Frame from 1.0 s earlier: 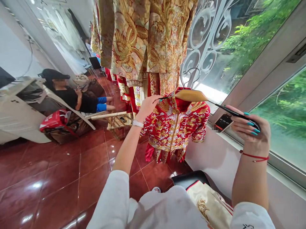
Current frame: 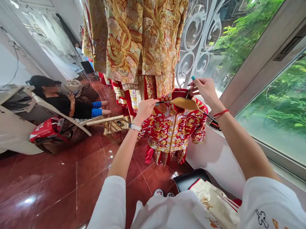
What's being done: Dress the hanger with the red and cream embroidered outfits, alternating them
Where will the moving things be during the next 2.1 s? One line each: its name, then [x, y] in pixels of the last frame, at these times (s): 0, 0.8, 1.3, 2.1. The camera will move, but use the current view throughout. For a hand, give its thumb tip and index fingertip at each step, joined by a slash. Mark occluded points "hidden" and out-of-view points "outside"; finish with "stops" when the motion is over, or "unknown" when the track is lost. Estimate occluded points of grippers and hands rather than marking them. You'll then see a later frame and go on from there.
wooden hanger with black arms: [185, 104] [181, 95] [176, 98] [175, 100]
left hand: [156, 103]/[159, 101] [153, 99]/[157, 96] [149, 100]/[153, 99] [140, 122]/[143, 121]
right hand: [192, 76]/[187, 84] [184, 67]/[182, 76] [178, 72]/[176, 81] [199, 118]/[199, 113]

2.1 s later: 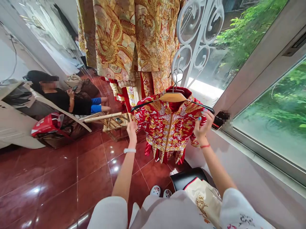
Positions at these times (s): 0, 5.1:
cream embroidered skirt with red trim: [203, 200] [186, 178]
right hand: [198, 118]/[198, 112] [208, 194]/[211, 188]

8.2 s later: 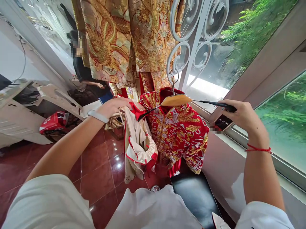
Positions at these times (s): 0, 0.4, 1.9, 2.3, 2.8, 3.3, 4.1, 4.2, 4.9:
cream embroidered skirt with red trim: [140, 143] [147, 148] [178, 148] [178, 147] [172, 141] [180, 143] [177, 145] [177, 145] [183, 142]
left hand: [134, 103]/[133, 106] [149, 111]/[152, 112] [151, 108]/[155, 108] [155, 107]/[156, 107] [156, 95]/[161, 93] [162, 116]/[171, 107] [166, 105]/[168, 93] [176, 107]/[181, 94] [196, 108]/[205, 102]
right hand: [223, 110]/[217, 105] [213, 117]/[208, 112] [237, 121]/[242, 96] [236, 121]/[224, 109] [233, 121]/[223, 110] [227, 120]/[219, 109] [226, 121]/[218, 110] [226, 120]/[218, 110] [244, 106]/[225, 97]

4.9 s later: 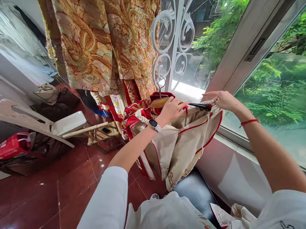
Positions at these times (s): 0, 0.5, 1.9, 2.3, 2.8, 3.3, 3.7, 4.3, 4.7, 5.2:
cream embroidered skirt with red trim: [176, 141] [167, 138] [159, 138] [160, 136] [163, 136] [161, 138] [162, 138] [163, 140] stops
left hand: [182, 109]/[189, 103] [181, 110]/[184, 107] [155, 108]/[158, 108] [153, 118]/[154, 118] [154, 117]/[155, 117] [150, 127]/[149, 122] [165, 158]/[163, 155] [165, 155]/[164, 159] [155, 159]/[153, 165] [165, 162]/[165, 162]
right hand: [218, 103]/[203, 97] [190, 93]/[185, 91] [188, 115]/[177, 105] [185, 115]/[190, 100] [181, 113]/[178, 103] [167, 141]/[166, 138] [168, 155]/[169, 150] [165, 161]/[167, 157] stops

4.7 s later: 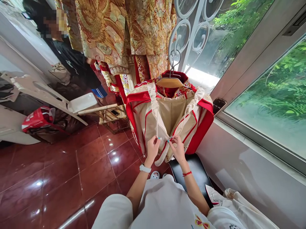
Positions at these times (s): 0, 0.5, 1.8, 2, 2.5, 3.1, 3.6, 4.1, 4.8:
left hand: [160, 138]/[158, 144] [169, 142]/[169, 142] [167, 138]/[167, 143] [170, 139]/[165, 142] [170, 127]/[164, 132] [173, 104]/[170, 110] [152, 86]/[146, 92] [155, 80]/[151, 87] [164, 118]/[163, 111]
right hand: [170, 142]/[171, 139] [171, 142]/[172, 140] [168, 140]/[168, 141] [167, 141]/[168, 142] [167, 137]/[168, 140] [167, 132]/[167, 136] [200, 91]/[204, 101] [194, 85]/[198, 90] [168, 117]/[167, 111]

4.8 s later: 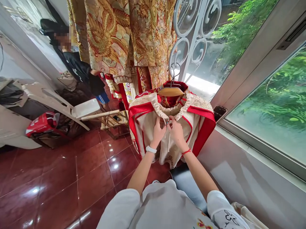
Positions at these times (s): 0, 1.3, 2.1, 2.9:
left hand: [165, 126]/[164, 118] [165, 133]/[170, 133] [153, 91]/[148, 97] [173, 122]/[170, 121]
right hand: [169, 124]/[168, 118] [172, 109]/[171, 112] [191, 96]/[193, 100] [180, 120]/[180, 117]

